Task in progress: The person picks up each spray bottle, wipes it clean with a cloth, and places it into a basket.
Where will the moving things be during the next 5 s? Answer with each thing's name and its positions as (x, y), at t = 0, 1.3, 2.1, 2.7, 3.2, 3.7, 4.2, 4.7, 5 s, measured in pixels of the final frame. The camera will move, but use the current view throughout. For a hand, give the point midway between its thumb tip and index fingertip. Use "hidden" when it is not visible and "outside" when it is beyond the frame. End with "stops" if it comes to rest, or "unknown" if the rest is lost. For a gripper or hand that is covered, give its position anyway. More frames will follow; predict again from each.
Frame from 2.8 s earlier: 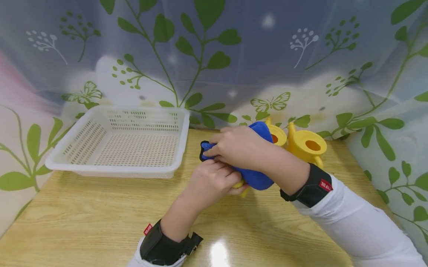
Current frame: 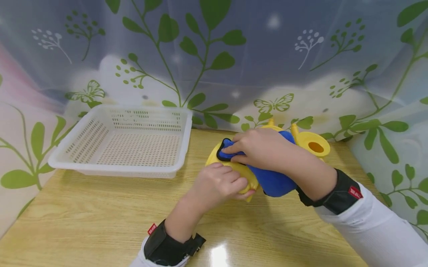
yellow watering can: (231, 165) (235, 164) (234, 163) (236, 162) (238, 166) (234, 162) (236, 163) (240, 166) (239, 166)
blue cloth with black trim: (271, 174) (280, 170) (301, 174) (285, 168) (275, 157) (294, 168) (302, 175) (281, 160) (285, 161)
right hand: (227, 157) (235, 151) (252, 156) (241, 148) (230, 142) (248, 149) (258, 151) (237, 142) (239, 143)

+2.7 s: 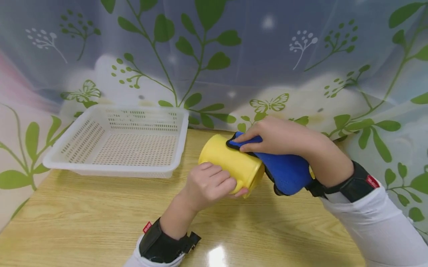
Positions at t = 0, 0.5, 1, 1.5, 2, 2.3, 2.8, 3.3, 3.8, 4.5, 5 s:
blue cloth with black trim: (280, 167) (270, 156) (288, 167) (296, 174) (276, 159) (280, 160) (300, 175) (293, 175) (281, 167) (296, 186) (287, 178)
left hand: (235, 183) (238, 187) (232, 182) (234, 184) (238, 188) (234, 186) (232, 183) (236, 189) (237, 190) (228, 184) (226, 181)
right hand: (236, 148) (226, 142) (243, 148) (253, 151) (232, 141) (235, 142) (257, 151) (249, 150) (237, 146) (257, 166) (247, 158)

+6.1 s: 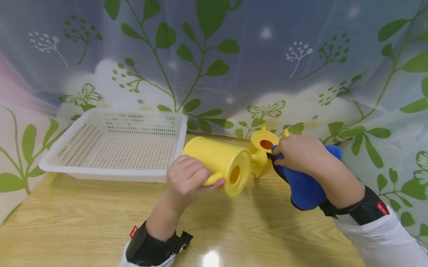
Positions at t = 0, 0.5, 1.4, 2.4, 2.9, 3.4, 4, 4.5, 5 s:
yellow watering can: (217, 162) (201, 150) (145, 131) (88, 136) (88, 135) (93, 139) (100, 143) (97, 145) (94, 148)
blue cloth with black trim: (305, 184) (288, 195) (284, 196) (288, 197) stops
left hand: (216, 176) (189, 154) (126, 132) (70, 137) (80, 138) (79, 141) (91, 153) unknown
right hand: (271, 161) (266, 166) (266, 169) (271, 169) stops

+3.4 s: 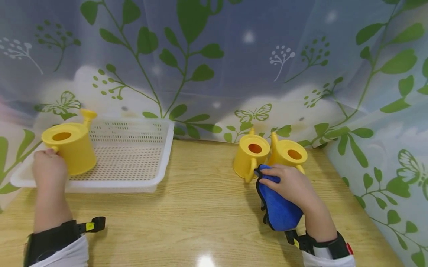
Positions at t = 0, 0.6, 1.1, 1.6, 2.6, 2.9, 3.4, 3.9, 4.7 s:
yellow watering can: (71, 148) (79, 152) (76, 155) (72, 158) (65, 159) stops
blue cloth with black trim: (279, 202) (279, 203) (279, 203) (279, 203) (282, 200) (281, 197) (283, 195) (284, 195) (287, 195)
left hand: (57, 151) (70, 163) unknown
right hand: (258, 175) (258, 176) (258, 176) (259, 176) (262, 171) (263, 169) (265, 168) stops

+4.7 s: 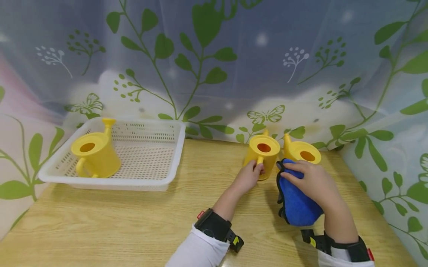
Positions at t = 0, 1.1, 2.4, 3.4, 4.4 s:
yellow watering can: (261, 156) (254, 165) (243, 161) (251, 179) (242, 161)
blue cloth with black trim: (298, 197) (287, 192) (278, 205) (276, 193) (268, 200)
left hand: (261, 164) (240, 157) (231, 152) (245, 162) (228, 152)
right hand: (279, 168) (272, 163) (244, 188) (257, 166) (238, 185)

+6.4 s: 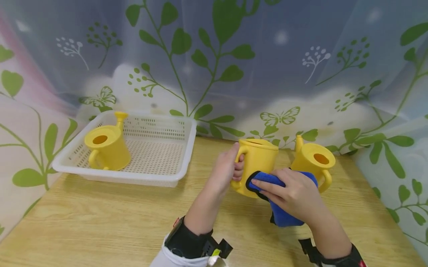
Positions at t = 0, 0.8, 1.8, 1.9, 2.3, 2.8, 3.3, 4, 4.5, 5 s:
yellow watering can: (257, 165) (259, 174) (258, 167) (258, 171) (260, 176) (259, 171) (249, 160) (259, 175) (256, 170) (248, 162)
blue cloth with black trim: (284, 199) (287, 194) (287, 199) (286, 197) (291, 190) (289, 193) (280, 197) (289, 191) (286, 197) (279, 201)
left hand: (239, 151) (245, 155) (240, 152) (240, 153) (245, 156) (240, 153) (229, 146) (240, 153) (237, 151) (228, 145)
right hand: (254, 184) (267, 172) (261, 183) (263, 179) (275, 166) (270, 172) (253, 187) (274, 170) (267, 179) (258, 187)

